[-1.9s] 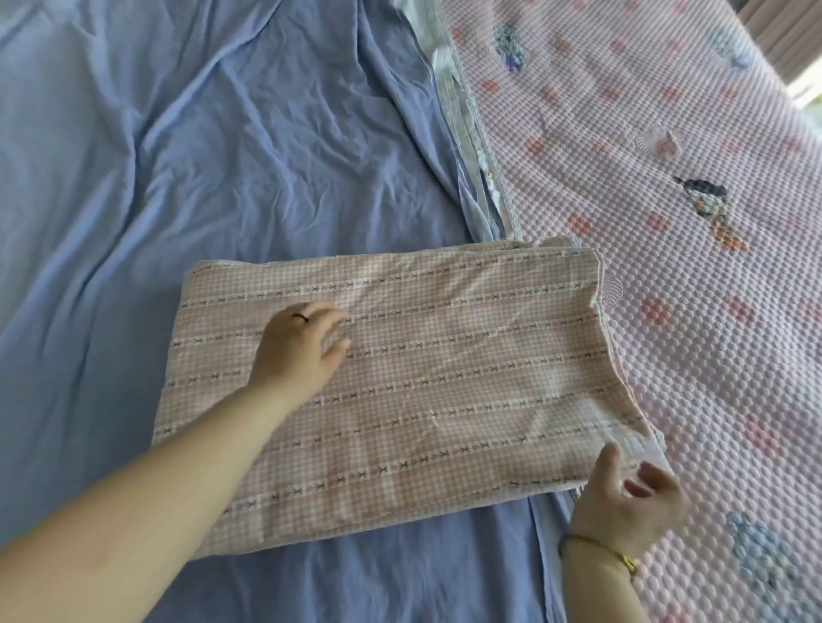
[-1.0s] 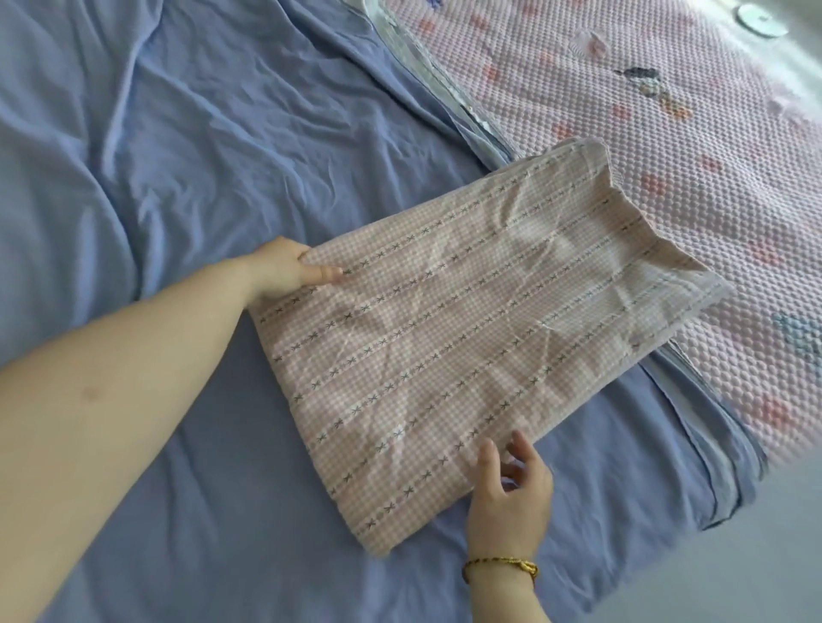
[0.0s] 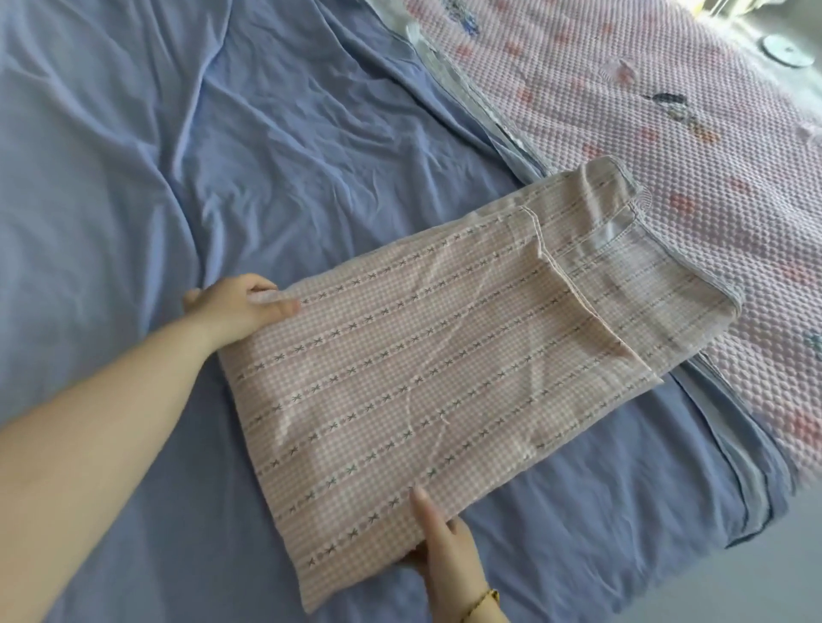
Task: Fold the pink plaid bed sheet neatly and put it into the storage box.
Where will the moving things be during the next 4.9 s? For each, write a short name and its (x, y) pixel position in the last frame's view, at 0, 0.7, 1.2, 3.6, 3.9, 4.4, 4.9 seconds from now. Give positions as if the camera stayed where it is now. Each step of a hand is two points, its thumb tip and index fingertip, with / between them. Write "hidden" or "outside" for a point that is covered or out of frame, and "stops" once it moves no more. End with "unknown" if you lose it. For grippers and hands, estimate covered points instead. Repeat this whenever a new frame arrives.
pink plaid bed sheet: (450, 372) (418, 382) (415, 397) (338, 417) (317, 429) (316, 413) (333, 410)
left hand: (313, 302)/(279, 293) (247, 306)/(235, 315) (205, 343)/(178, 314) (154, 480)/(142, 459) (148, 377)/(132, 374) (154, 342)/(103, 326) (244, 446)/(180, 441)
right hand: (388, 483)/(388, 489) (346, 501)/(343, 508) (311, 550)/(320, 562) outside/(244, 528) outside (337, 463)/(343, 405) (370, 377)/(385, 317)

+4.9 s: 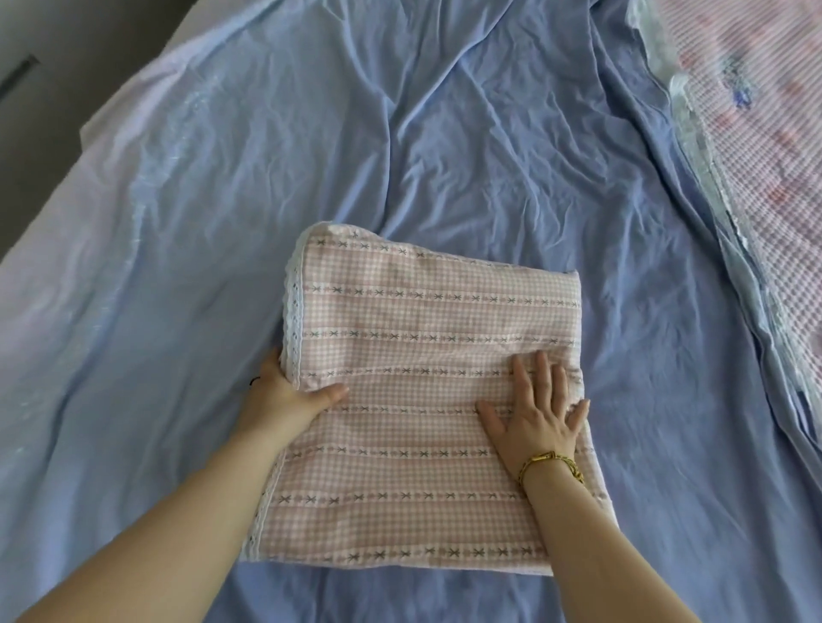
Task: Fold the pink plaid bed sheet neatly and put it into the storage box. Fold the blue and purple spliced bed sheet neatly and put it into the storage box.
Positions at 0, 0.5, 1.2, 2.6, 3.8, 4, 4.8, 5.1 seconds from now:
pink plaid bed sheet: (434, 405) (436, 411) (67, 520) hidden outside outside outside outside
left hand: (349, 389)/(301, 354) (346, 367)/(326, 354) unknown
right hand: (479, 394)/(520, 347) (549, 393)/(546, 404) (251, 468)/(263, 531) outside outside outside outside outside

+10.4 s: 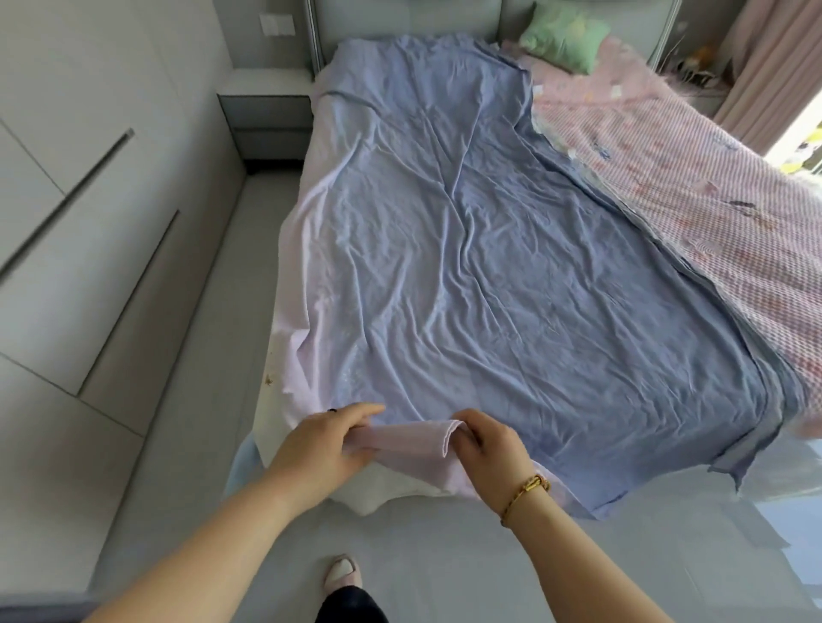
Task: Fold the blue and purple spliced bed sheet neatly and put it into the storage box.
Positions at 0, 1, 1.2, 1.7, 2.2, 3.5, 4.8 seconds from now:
blue and purple spliced bed sheet: (482, 270) (397, 207) (398, 201) (376, 204) (370, 240) (364, 252) (326, 264)
left hand: (385, 439)/(396, 406) (238, 284)/(241, 298) (257, 332)/(257, 322) (253, 298)/(269, 304) (281, 340)/(285, 336) (260, 394)/(276, 385) (231, 375)/(229, 388)
right hand: (445, 423)/(440, 441) (472, 284)/(485, 294) (458, 269)/(456, 271) (424, 276)/(433, 281) (417, 299)/(422, 305) (368, 300)/(374, 303) (296, 275)/(303, 278)

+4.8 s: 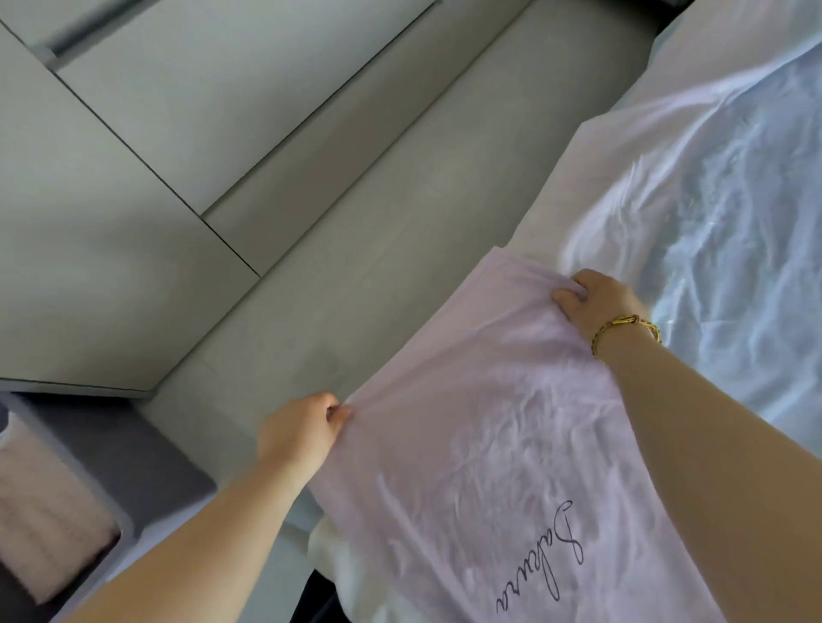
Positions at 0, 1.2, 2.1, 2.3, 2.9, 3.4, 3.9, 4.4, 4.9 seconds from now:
blue and purple spliced bed sheet: (642, 321) outside outside outside outside outside outside outside outside
left hand: (348, 390)/(336, 397) (784, 520)/(776, 526) outside outside outside outside outside outside outside
right hand: (558, 284)/(563, 294) outside outside outside outside outside outside outside outside

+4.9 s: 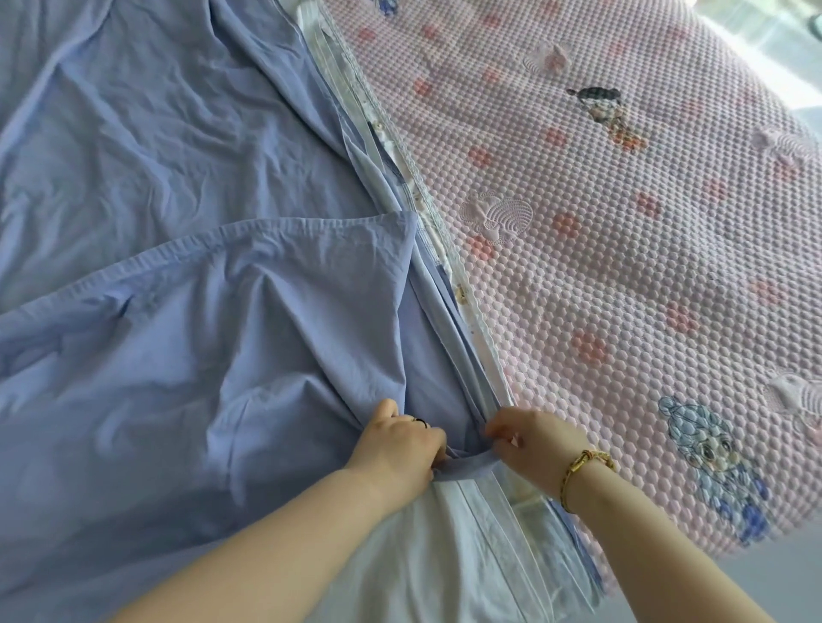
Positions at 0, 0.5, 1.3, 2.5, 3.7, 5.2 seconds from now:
blue and purple spliced bed sheet: (186, 270) (204, 269) (219, 253) (234, 213) (199, 192) (182, 220)
left hand: (433, 446)/(439, 435) (463, 429)/(459, 443) (485, 432)/(474, 431) (377, 250)/(393, 243) (303, 219)/(303, 209) (297, 274)/(294, 265)
right hand: (491, 422)/(472, 420) (478, 437)/(461, 420) (487, 433)/(495, 421) (510, 350)/(516, 356) (376, 216)/(377, 217) (369, 192)/(378, 194)

